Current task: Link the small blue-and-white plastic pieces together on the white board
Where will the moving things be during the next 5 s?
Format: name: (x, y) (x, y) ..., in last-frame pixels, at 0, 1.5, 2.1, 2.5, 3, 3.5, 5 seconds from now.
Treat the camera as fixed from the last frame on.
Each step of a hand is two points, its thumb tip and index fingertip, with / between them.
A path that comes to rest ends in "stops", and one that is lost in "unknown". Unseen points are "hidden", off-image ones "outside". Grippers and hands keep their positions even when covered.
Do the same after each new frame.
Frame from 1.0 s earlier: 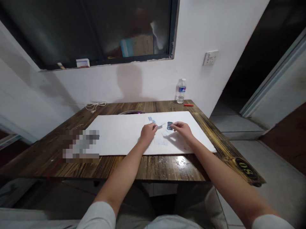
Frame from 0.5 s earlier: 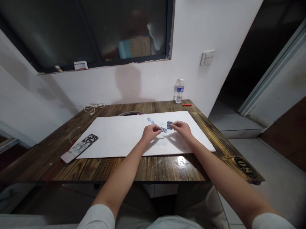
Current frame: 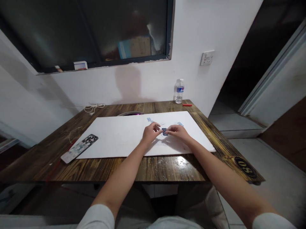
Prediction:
linked blue-and-white plastic pieces: (164, 132) (168, 128) (168, 127) (165, 128) (163, 129) (154, 123) (143, 118)
left hand: (163, 131)/(160, 128) (150, 128)/(151, 128) (156, 128)/(154, 127) (164, 133)/(161, 128) (167, 132)/(163, 131) (156, 124)/(153, 124) (144, 119)/(143, 119)
right hand: (165, 132)/(166, 133) (168, 127)/(170, 128) (168, 127)/(170, 128) (167, 129)/(168, 130) (165, 132)/(166, 132) (181, 124)/(182, 124) (184, 127)/(182, 126)

